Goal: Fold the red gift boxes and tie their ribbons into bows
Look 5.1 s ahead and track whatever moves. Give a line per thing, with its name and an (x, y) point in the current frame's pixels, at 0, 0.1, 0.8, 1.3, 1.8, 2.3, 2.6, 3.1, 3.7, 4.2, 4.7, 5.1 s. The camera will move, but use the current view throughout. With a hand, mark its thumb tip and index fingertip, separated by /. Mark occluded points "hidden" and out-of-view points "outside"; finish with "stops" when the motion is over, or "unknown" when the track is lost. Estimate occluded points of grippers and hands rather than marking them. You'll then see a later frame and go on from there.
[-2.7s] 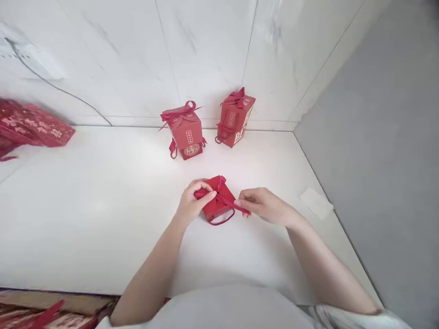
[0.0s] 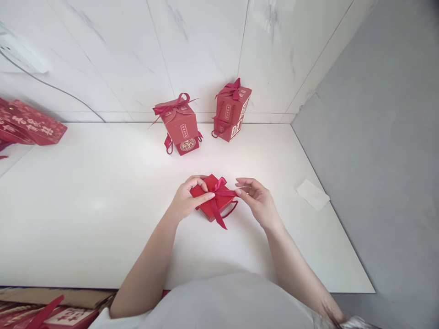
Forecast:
left hand: (214, 193)/(206, 193) (214, 193)/(206, 193) (214, 189)/(209, 191) (215, 191)/(210, 192) (210, 189)/(216, 189) (217, 202)/(215, 196) (217, 202)/(216, 202) (217, 201)/(215, 201) (216, 201)/(216, 201) (216, 200)/(216, 200) (206, 205)/(206, 189) (203, 201)/(201, 202)
right hand: (239, 189)/(238, 181) (240, 191)/(241, 191) (233, 198)/(226, 187) (223, 204)/(219, 182) (236, 192)/(226, 195) (227, 195)/(226, 196) (231, 190)/(230, 193) (208, 226)/(202, 227) (205, 228)/(204, 233) (204, 233)/(203, 236) (235, 192)/(234, 175) (234, 193)/(234, 195)

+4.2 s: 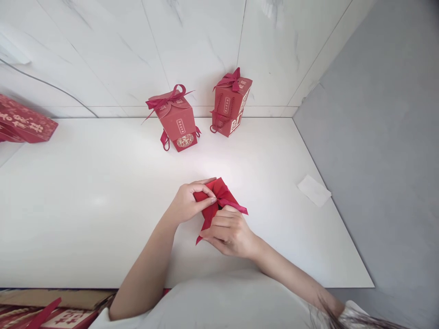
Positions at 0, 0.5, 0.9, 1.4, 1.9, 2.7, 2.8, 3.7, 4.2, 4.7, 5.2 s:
left hand: (215, 199)/(215, 199) (204, 205)/(205, 188) (202, 201)/(199, 202) (205, 182)/(200, 181) (203, 189)/(200, 184) (207, 195)/(209, 195) (208, 195)/(209, 195) (200, 188)/(188, 201) (199, 186)/(186, 198) (198, 179)/(196, 191) (215, 190)/(207, 188)
right hand: (204, 234)/(203, 237) (235, 191)/(234, 174) (234, 192)/(234, 193) (232, 193)/(232, 193) (235, 186)/(225, 181) (226, 193)/(230, 200) (226, 193)/(230, 198) (230, 192)/(236, 207) (232, 191)/(236, 204) (234, 189)/(234, 202) (231, 189)/(232, 197)

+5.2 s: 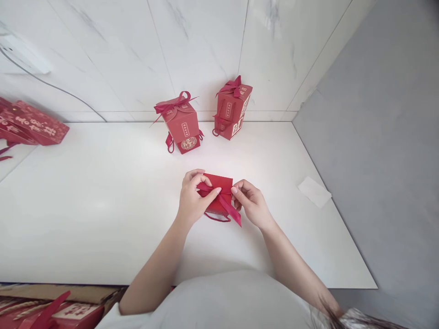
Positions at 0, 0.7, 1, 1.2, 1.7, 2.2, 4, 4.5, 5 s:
red gift box with ribbon bow: (217, 195) (218, 194) (217, 193) (216, 192) (214, 193) (210, 190) (214, 184) (211, 156) (210, 157)
left hand: (218, 188)/(210, 186) (199, 175)/(199, 178) (201, 193)/(194, 204) (204, 202)/(195, 215) (196, 183)/(194, 182) (199, 177)/(192, 175) (216, 202)/(205, 164) (213, 174)/(197, 136) (207, 167)/(197, 143)
right hand: (233, 187)/(234, 195) (244, 185)/(242, 182) (218, 210)/(216, 204) (216, 208)/(215, 206) (218, 208)/(211, 208) (224, 204)/(215, 207) (236, 188)/(230, 172) (232, 158)/(225, 144) (225, 163)/(226, 147)

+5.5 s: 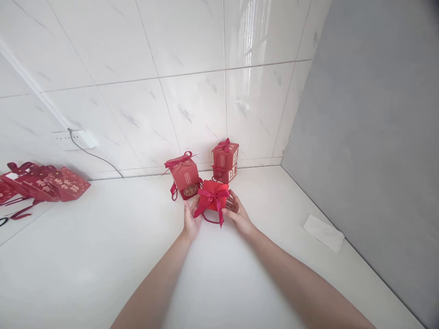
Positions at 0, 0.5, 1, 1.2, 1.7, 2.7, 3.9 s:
red gift box with ribbon bow: (213, 196) (208, 202) (211, 197) (212, 197) (211, 197) (222, 203) (221, 201)
left hand: (186, 200)/(204, 192) (207, 202)/(203, 191) (214, 206)/(194, 188) (216, 207)/(196, 188) (210, 202)/(195, 188) (209, 205)/(212, 192) (209, 203)/(214, 197)
right hand: (224, 208)/(230, 189) (223, 210)/(224, 194) (221, 208)/(219, 211) (221, 210)/(220, 212) (223, 208)/(227, 211) unknown

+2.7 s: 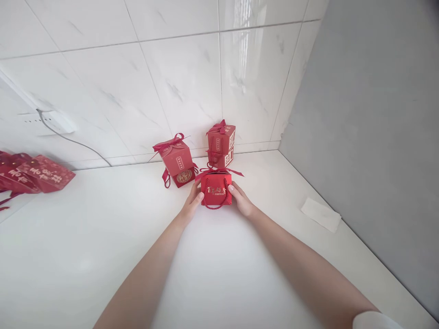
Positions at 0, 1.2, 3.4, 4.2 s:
left hand: (202, 191)/(205, 178) (202, 189)/(207, 183) (212, 197)/(214, 188) (200, 187)/(206, 178)

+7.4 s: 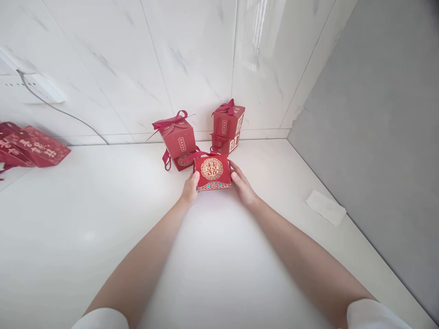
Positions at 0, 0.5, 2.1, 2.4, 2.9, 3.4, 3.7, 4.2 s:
right hand: (232, 172)/(228, 159) (227, 175)/(223, 160) (230, 173)/(227, 158) (223, 178)/(227, 160) (228, 174)/(224, 159) (231, 172)/(226, 158) (233, 171)/(228, 160) (227, 175)/(225, 166)

